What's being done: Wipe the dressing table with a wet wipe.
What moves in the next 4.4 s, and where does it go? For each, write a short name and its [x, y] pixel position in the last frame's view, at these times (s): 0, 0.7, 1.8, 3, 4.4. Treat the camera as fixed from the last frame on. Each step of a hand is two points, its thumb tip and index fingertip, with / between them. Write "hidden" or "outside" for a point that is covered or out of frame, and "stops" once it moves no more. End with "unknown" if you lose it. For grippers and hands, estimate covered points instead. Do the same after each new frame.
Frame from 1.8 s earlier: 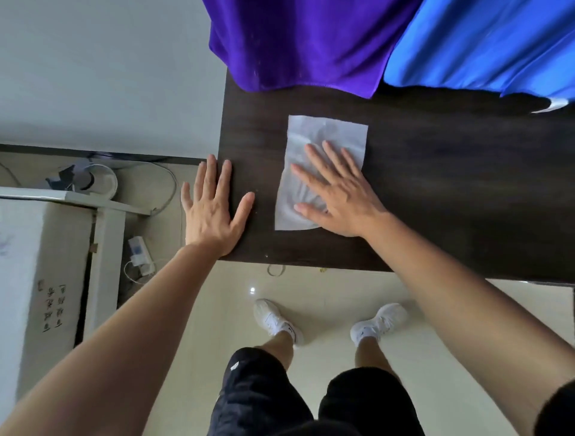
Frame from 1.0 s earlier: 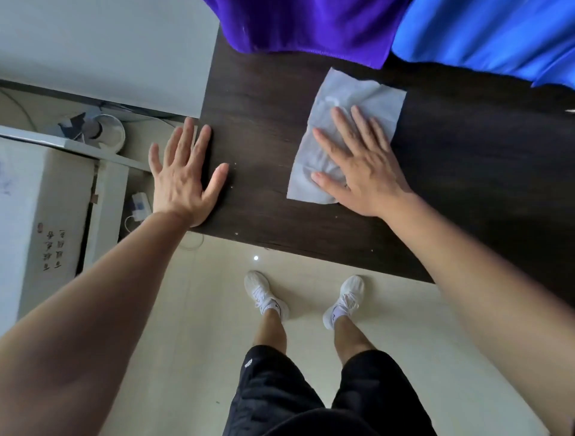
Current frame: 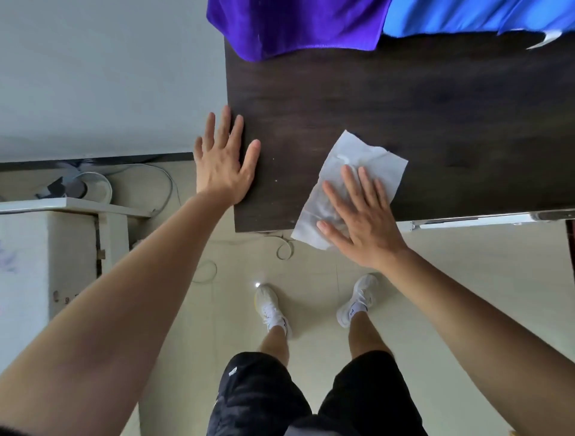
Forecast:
white wet wipe: [349, 191] [326, 108] [508, 171] outside outside
left hand: [254, 141]/[237, 119] [224, 143]/[210, 121] [365, 164]/[351, 130] outside outside
right hand: [324, 221]/[329, 181] [296, 122]/[310, 88] [470, 176]/[498, 149] outside outside

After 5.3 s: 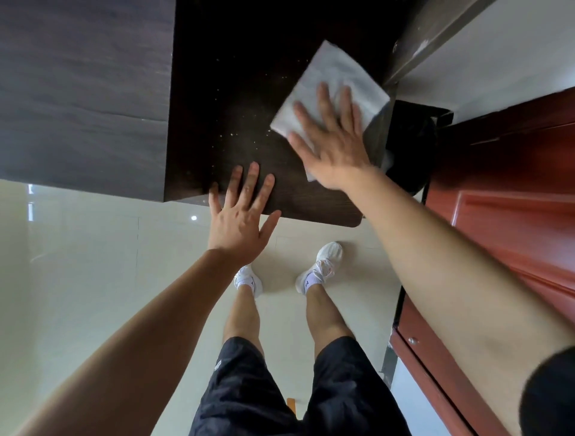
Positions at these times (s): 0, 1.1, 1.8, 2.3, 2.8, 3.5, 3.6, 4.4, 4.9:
white wet wipe: [330, 103] [300, 84] [339, 103] [339, 119] [287, 167] [277, 155] [273, 153] [248, 142] [279, 166]
left hand: [275, 212]/[266, 178] [275, 211]/[266, 177] [275, 211]/[266, 177] [270, 210]/[264, 177] [241, 234]/[240, 210] [236, 235]/[239, 207] [230, 239]/[232, 210] [212, 247]/[207, 219] [225, 237]/[215, 203]
right hand: [294, 134]/[300, 101] [269, 126]/[267, 85] [310, 130]/[323, 95] [320, 133]/[328, 96] [268, 202]/[260, 173] [257, 192]/[252, 159] [252, 182]/[247, 147] [212, 170]/[215, 135] [257, 199]/[254, 167]

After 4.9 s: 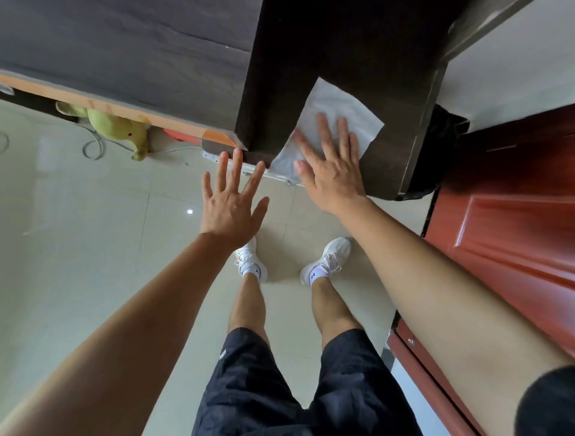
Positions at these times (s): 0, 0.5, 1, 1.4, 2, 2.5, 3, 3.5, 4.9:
white wet wipe: [327, 131] [351, 66] [387, 139] [367, 30] [384, 150] [377, 147] [393, 95] outside outside
left hand: [264, 197]/[257, 162] [281, 189]/[266, 163] [327, 155]/[317, 136] [328, 136]/[320, 108] [317, 140]/[324, 102] [303, 133]/[320, 92] [308, 43]/outside outside [298, 3]/outside
right hand: [301, 162]/[300, 131] [322, 76]/[333, 42] [356, 159]/[365, 130] [351, 30]/outside [371, 167]/[373, 143] [359, 162]/[361, 160] [434, 69]/[430, 71] unknown

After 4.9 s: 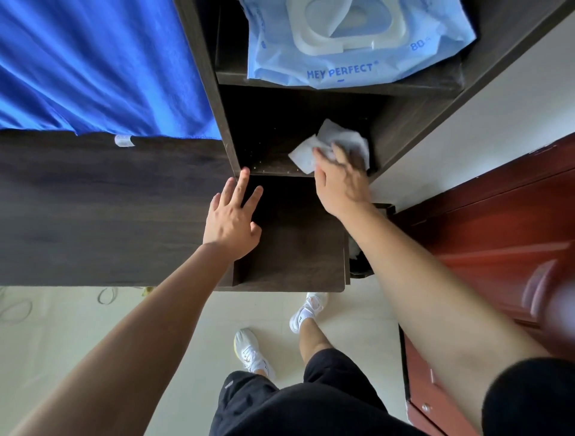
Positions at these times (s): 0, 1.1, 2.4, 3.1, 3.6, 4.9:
white wet wipe: [330, 147] [272, 125] [333, 142] [322, 151] [316, 189] [375, 243]
left hand: [253, 225]/[257, 188] [243, 243]/[235, 218] [246, 243]/[236, 215] [245, 244]/[236, 215] [258, 250]/[252, 216] [353, 263]/[345, 234]
right hand: [319, 167]/[316, 150] [257, 147]/[253, 134] [309, 160]/[312, 147] [300, 172]/[299, 160] [324, 210]/[316, 212] [385, 258]/[386, 248]

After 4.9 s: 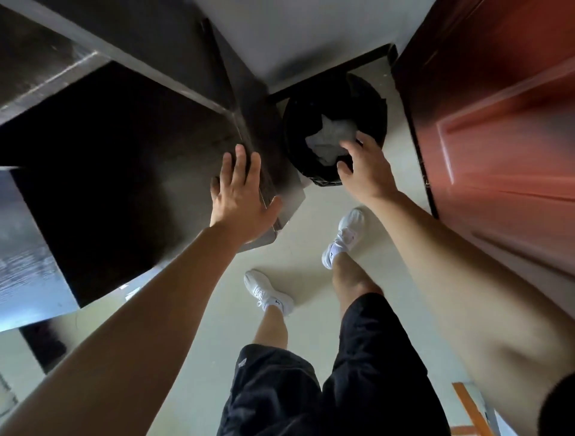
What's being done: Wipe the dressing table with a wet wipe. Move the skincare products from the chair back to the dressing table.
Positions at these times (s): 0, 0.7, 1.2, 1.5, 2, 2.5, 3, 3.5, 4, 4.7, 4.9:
white wet wipe: [331, 140] outside hidden hidden hidden hidden hidden hidden hidden hidden hidden

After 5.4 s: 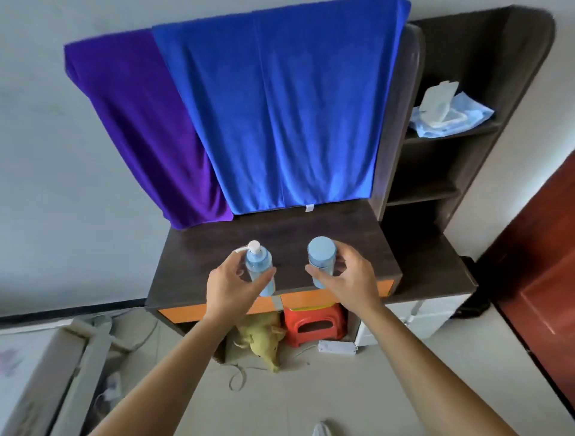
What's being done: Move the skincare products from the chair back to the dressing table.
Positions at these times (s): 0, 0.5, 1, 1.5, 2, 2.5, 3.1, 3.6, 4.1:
blue pump bottle: [260, 268] [222, 203] [305, 193] [338, 194] [339, 197] [339, 197] hidden hidden hidden
blue bottle with round cap: [322, 261] [268, 203] [342, 194] [359, 189] [357, 190] [357, 190] hidden hidden hidden
left hand: [273, 270]/[258, 254] [231, 202]/[222, 190] [312, 191]/[305, 186] [346, 195]/[336, 189] [337, 176]/[326, 166] [395, 183]/[405, 158] unknown
right hand: [308, 267]/[325, 241] [257, 208]/[271, 194] [331, 197]/[346, 193] [351, 193]/[362, 186] [366, 179]/[380, 163] [461, 223]/[496, 207] unknown

